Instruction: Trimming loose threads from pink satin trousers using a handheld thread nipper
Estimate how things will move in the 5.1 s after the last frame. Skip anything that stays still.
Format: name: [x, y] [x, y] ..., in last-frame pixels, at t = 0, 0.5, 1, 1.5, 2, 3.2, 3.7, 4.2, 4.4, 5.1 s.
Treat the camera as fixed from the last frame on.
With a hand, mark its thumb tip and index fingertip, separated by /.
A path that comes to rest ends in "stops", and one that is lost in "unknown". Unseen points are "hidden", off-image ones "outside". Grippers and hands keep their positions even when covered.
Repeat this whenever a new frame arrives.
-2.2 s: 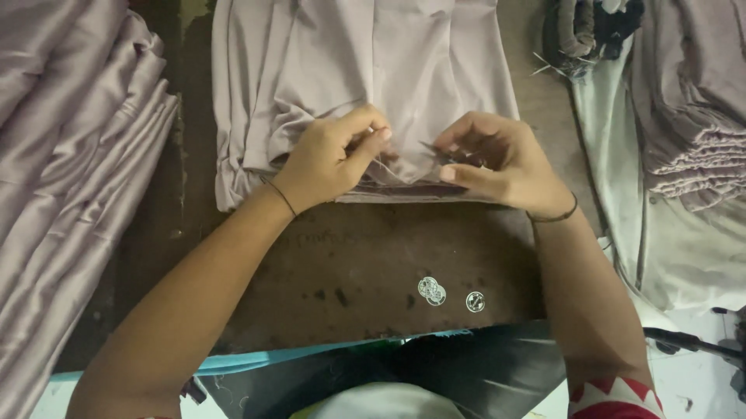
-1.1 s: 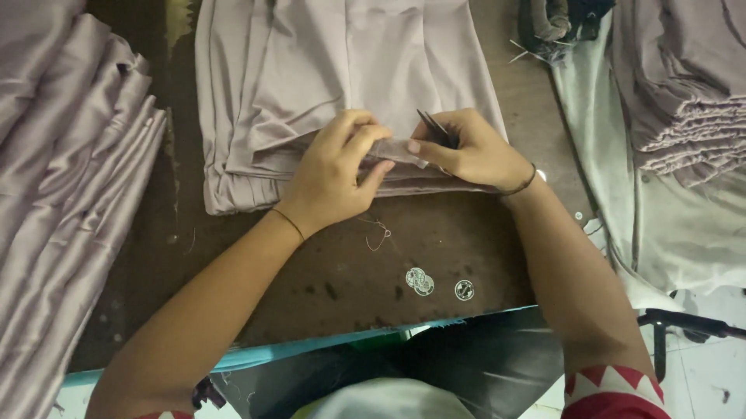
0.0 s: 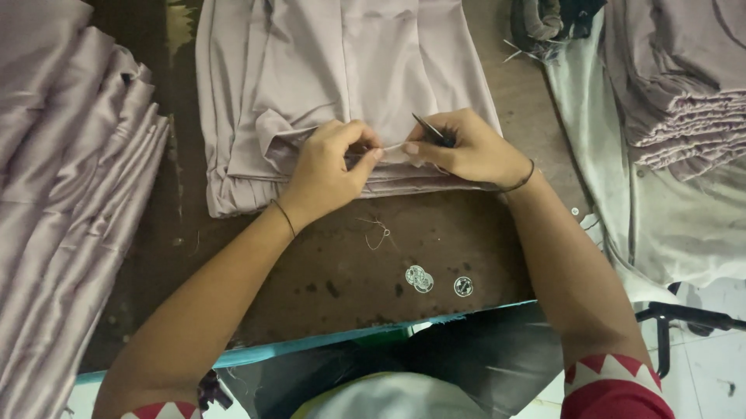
pink satin trousers: [346, 99] [344, 104] [340, 93] [341, 83] [352, 82] [356, 102] [358, 81] [348, 80] [347, 81] [337, 88]
black thread nipper: [434, 132] [437, 132] [419, 155] [421, 151] [418, 153] [440, 130] [413, 131] [389, 159] [387, 170] [408, 158]
left hand: [379, 154]/[377, 148] [377, 138]/[378, 137] [379, 142]/[381, 139] [377, 144]/[381, 140] [378, 144]/[380, 141] [147, 368]/[133, 375] [356, 161]/[367, 106] [354, 147]/[370, 110] [353, 147]/[363, 114] [348, 142]/[355, 110]
right hand: [406, 150]/[404, 153] [418, 138]/[402, 120] [399, 164]/[399, 148] [399, 162]/[397, 149] [401, 163]/[397, 152] [406, 137]/[408, 130] [397, 145]/[396, 111] [364, 166]/[361, 144] [375, 166]/[363, 158] [394, 158]/[382, 103]

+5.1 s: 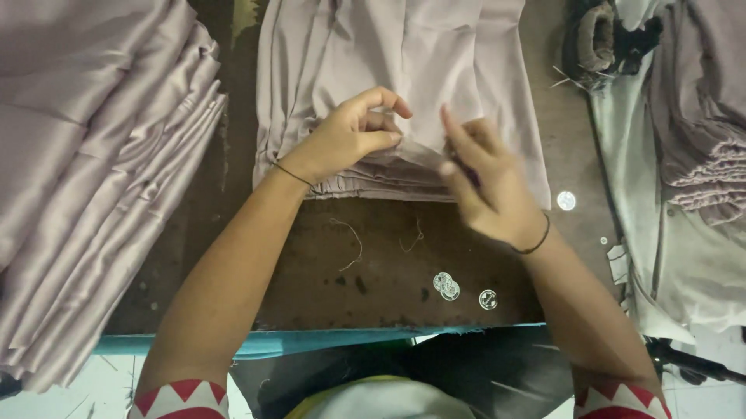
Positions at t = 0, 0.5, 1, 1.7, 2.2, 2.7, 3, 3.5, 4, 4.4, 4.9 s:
pink satin trousers: [396, 91] [402, 96] [400, 87] [397, 89] [399, 88] [404, 88] [402, 88] [403, 70] [402, 74] [394, 66] [400, 91]
black thread nipper: [462, 166] [444, 160] [441, 179] [431, 174] [433, 174] [525, 133] [481, 145] [502, 134] [511, 146] [511, 154] [530, 107]
left hand: [398, 144]/[410, 114] [404, 165]/[420, 129] [398, 156]/[413, 126] [397, 148]/[413, 115] [397, 148]/[413, 115] [388, 94]/[397, 76] [381, 110]/[387, 79] [320, 142]/[322, 108] [288, 157]/[298, 142] [281, 145]/[280, 139] [309, 116]/[304, 101]
right hand: [448, 165]/[445, 111] [425, 168]/[427, 142] [418, 182]/[420, 158] [414, 174]/[415, 161] [415, 174]/[415, 161] [481, 141]/[494, 140] [455, 152]/[472, 151] [475, 143]/[476, 134] [477, 164]/[478, 157] [484, 179]/[475, 165] [498, 104]/[502, 81]

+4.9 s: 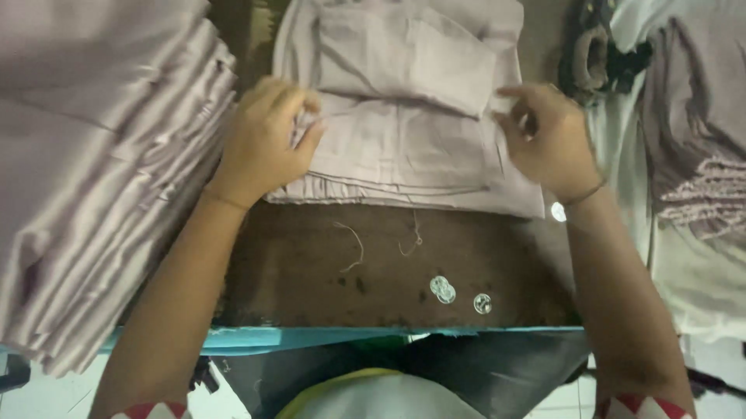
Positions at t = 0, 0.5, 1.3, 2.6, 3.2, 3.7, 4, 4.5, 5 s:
pink satin trousers: [402, 105] [401, 112] [399, 103] [405, 102] [393, 109] [395, 107] [394, 102] [387, 108] [388, 114]
black thread nipper: [525, 122] [492, 166] [498, 143] [494, 146] [444, 160] [461, 160] [459, 157] [463, 158] [448, 167]
left hand: [317, 126]/[312, 112] [325, 173]/[324, 151] [329, 173]/[328, 161] [396, 151]/[403, 154] [399, 143]/[405, 153] [401, 148]/[415, 133] [417, 167]/[421, 160] [412, 166]/[412, 164] [418, 165]/[420, 160]
right hand: [495, 118]/[499, 97] [471, 171]/[466, 158] [485, 151]/[472, 135] [477, 143]/[479, 134] [415, 156]/[417, 151] [434, 153]/[437, 150] [431, 150]/[435, 148] [457, 162]/[441, 132] [425, 173]/[427, 156]

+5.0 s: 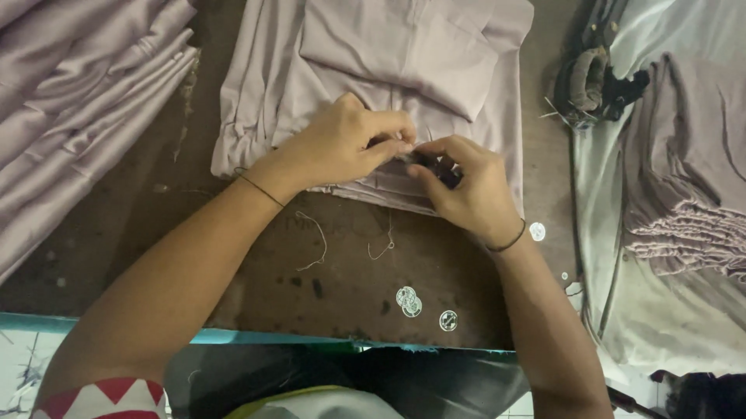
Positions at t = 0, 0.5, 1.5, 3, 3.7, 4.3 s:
black thread nipper: [436, 166] [437, 167] [437, 166] [496, 137] [448, 160] [413, 160]
left hand: [403, 158]/[407, 153] [406, 154]/[405, 150] [413, 151]/[406, 146] [377, 145]/[375, 155] [379, 138]/[362, 159] [379, 126]/[373, 151]
right hand: [410, 169]/[415, 150] [411, 171]/[417, 150] [406, 170]/[411, 148] [473, 129]/[483, 106] [414, 146]/[421, 142] [405, 166]/[405, 140]

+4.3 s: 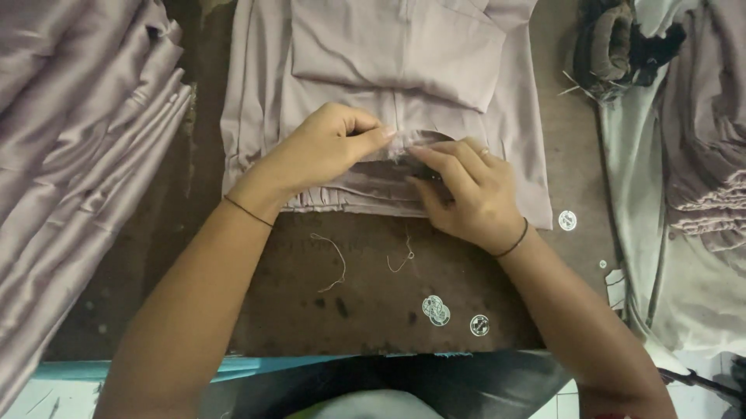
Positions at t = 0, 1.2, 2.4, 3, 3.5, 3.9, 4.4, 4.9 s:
pink satin trousers: [387, 99] [381, 101] [405, 67] [411, 92] [405, 98] [404, 73] [403, 89] [396, 105]
black thread nipper: [422, 170] [521, 156] [560, 68] [535, 180] [546, 171] [532, 137] [561, 128] [506, 131]
left hand: [383, 138]/[380, 165] [378, 141]/[380, 157] [312, 28]/outside [292, 220]/[300, 151] [293, 159]/[295, 147] [388, 155]/[403, 146] [449, 178]/[454, 156] [439, 187]/[454, 160]
right hand: [414, 176]/[411, 152] [475, 159]/[496, 134] [531, 61]/[539, 61] [512, 223]/[531, 192] [515, 182]/[525, 180] [513, 157]/[524, 124] [521, 143]/[532, 114] [483, 137]/[481, 156]

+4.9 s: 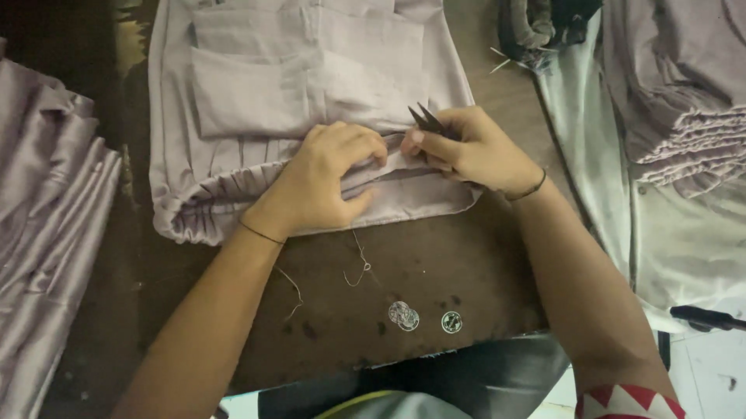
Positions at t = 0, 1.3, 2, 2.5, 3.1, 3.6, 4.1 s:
pink satin trousers: [312, 122] [300, 116] [300, 120] [326, 128] [327, 113] [311, 106] [321, 109]
black thread nipper: [430, 123] [395, 166] [431, 144] [461, 119] [469, 122] [446, 119] [475, 117]
left hand: [378, 192]/[384, 163] [360, 134]/[362, 132] [312, 165]/[329, 152] [218, 376]/[168, 323] [186, 201]/[170, 188] [390, 188]/[396, 168] [397, 177]/[391, 175]
right hand: [408, 134]/[412, 153] [376, 176]/[375, 153] [398, 148]/[397, 150] [423, 130]/[450, 127] [438, 144]/[482, 146] [439, 139]/[450, 119] [449, 139]/[457, 111]

